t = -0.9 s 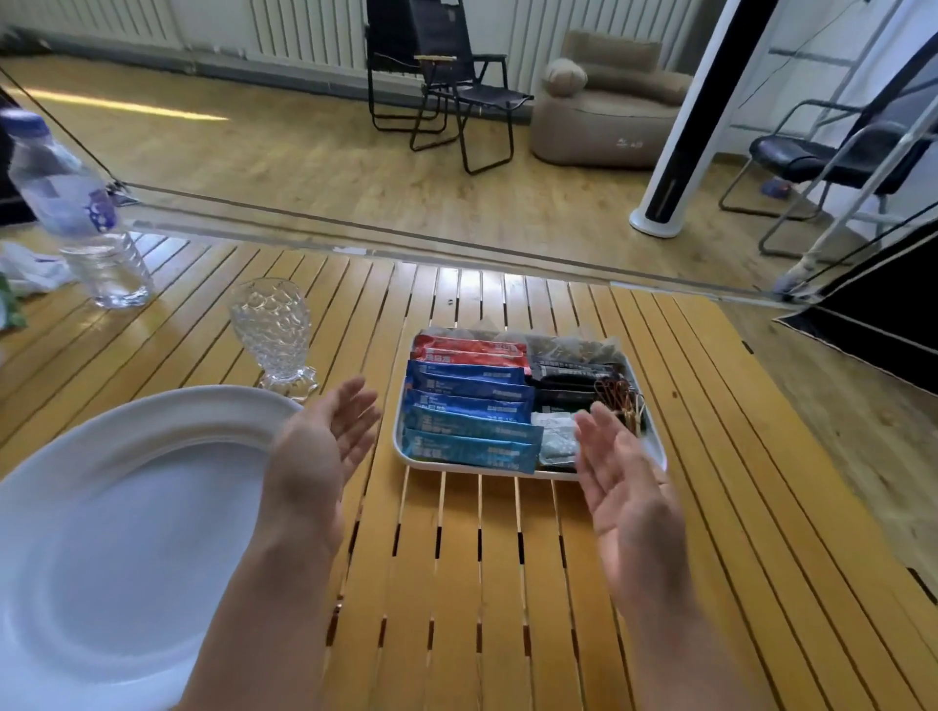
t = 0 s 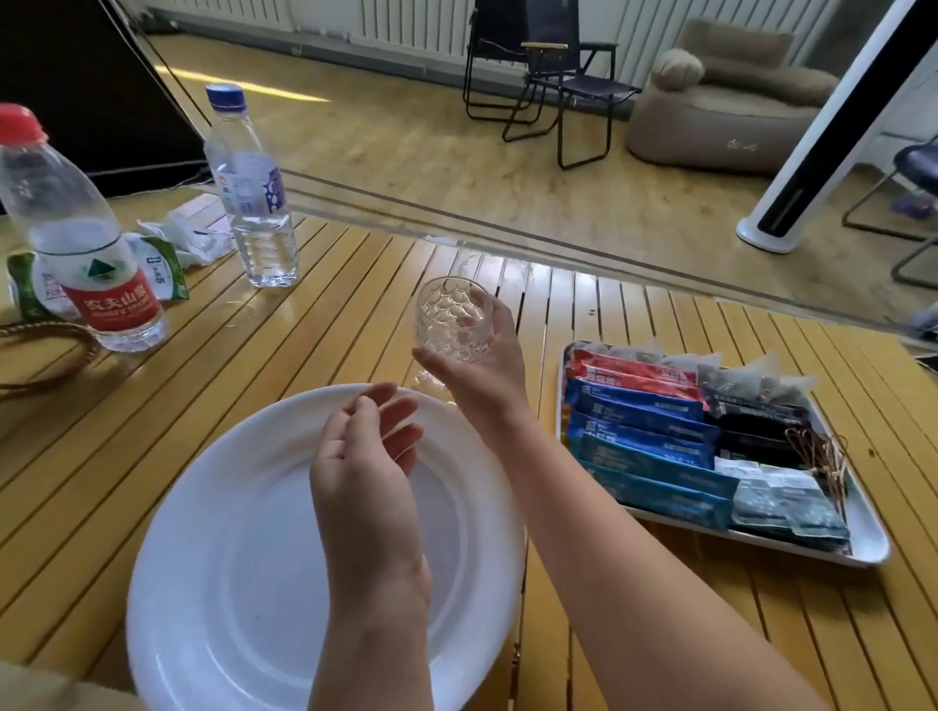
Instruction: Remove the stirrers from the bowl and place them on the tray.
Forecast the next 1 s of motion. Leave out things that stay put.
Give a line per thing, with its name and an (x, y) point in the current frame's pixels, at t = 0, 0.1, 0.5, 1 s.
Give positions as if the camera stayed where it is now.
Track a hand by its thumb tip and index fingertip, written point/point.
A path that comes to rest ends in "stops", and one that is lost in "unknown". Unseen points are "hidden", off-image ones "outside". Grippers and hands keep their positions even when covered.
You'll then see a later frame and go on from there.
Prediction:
clear cut-glass goblet: (454, 323) (481, 320) (810, 382) outside
left hand: (352, 401)/(399, 384) (367, 398)/(413, 383) (491, 428)/(531, 426) (628, 469)/(655, 468)
right hand: (409, 355)/(463, 296) (438, 352)/(495, 292) (736, 393)/(808, 329) outside

